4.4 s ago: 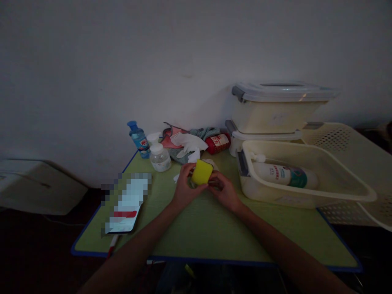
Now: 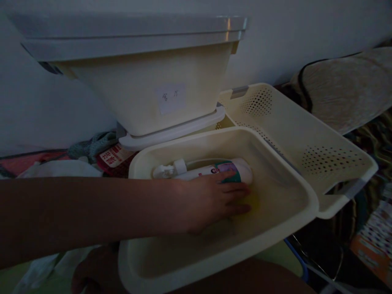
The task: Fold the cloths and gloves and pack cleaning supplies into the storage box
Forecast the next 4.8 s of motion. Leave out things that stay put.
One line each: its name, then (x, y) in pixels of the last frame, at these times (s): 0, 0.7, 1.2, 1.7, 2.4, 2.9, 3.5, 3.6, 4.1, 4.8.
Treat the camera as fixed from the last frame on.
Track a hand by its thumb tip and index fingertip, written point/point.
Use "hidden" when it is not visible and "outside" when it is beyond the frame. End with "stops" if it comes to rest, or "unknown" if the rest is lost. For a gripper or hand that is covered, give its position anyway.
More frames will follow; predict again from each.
yellow sponge: (248, 203) (240, 203) (240, 203) (240, 203) (240, 203) hidden hidden hidden hidden hidden
pair of white disposable gloves: (64, 265) (64, 265) (64, 265) (64, 265) (64, 265) (32, 274) outside outside outside outside

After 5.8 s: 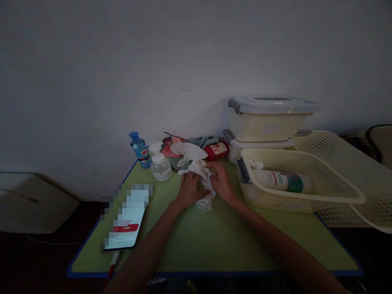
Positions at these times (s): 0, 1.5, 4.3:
pair of white disposable gloves: (201, 178) hidden (200, 164)
gray-green woven cleaning cloth: (201, 142) (193, 186) (198, 205)
right hand: (214, 176)/(204, 165) (209, 197)/(206, 194) (213, 198)/(203, 198)

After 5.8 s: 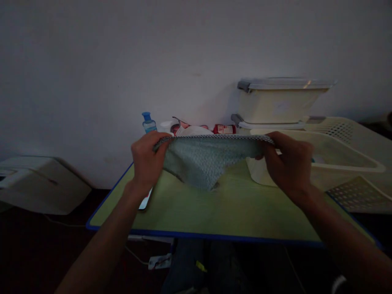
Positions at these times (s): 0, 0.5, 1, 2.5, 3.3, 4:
gray-green woven cleaning cloth: (209, 158) (205, 169) (208, 144) (208, 204) (210, 203) (212, 206)
left hand: (170, 137)/(173, 138) (151, 129)/(151, 132) (135, 149)/(132, 149) (201, 190)/(200, 175) (189, 209)/(183, 187) (203, 183)/(198, 169)
right hand: (262, 139)/(261, 153) (263, 133)/(267, 136) (290, 149)/(278, 142) (202, 182)/(203, 168) (217, 185)/(215, 169) (200, 183)/(202, 167)

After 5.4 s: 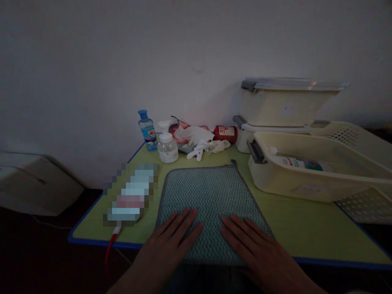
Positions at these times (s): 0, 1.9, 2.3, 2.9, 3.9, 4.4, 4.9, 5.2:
gray-green woven cleaning cloth: (209, 212) hidden (214, 232) (212, 219) (211, 218) (211, 218) (216, 218) (211, 216)

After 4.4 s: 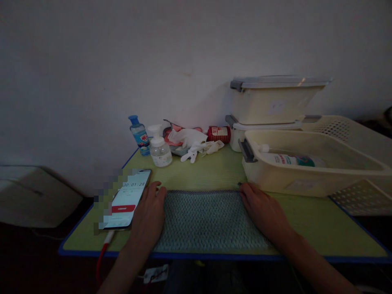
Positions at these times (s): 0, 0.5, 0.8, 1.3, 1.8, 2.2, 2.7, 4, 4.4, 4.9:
gray-green woven cleaning cloth: (205, 220) (209, 221) (204, 218) (205, 219) (205, 221) (202, 221) (201, 221) (208, 212) (213, 217) (209, 223)
left hand: (156, 198)/(165, 193) (174, 202)/(178, 195) (197, 216)/(204, 194) (196, 214)/(199, 193) (190, 217)/(182, 192) (189, 219)/(179, 192) (189, 219)/(180, 192) (220, 224)/(214, 201) (210, 225)/(213, 203) (198, 225)/(203, 201)
right hand: (246, 194)/(242, 195) (242, 195)/(233, 191) (199, 212)/(186, 192) (196, 213)/(188, 194) (205, 222)/(208, 196) (212, 225)/(214, 197) (215, 226)/(215, 196) (219, 218)/(222, 196) (234, 244)/(233, 222) (221, 235)/(212, 226)

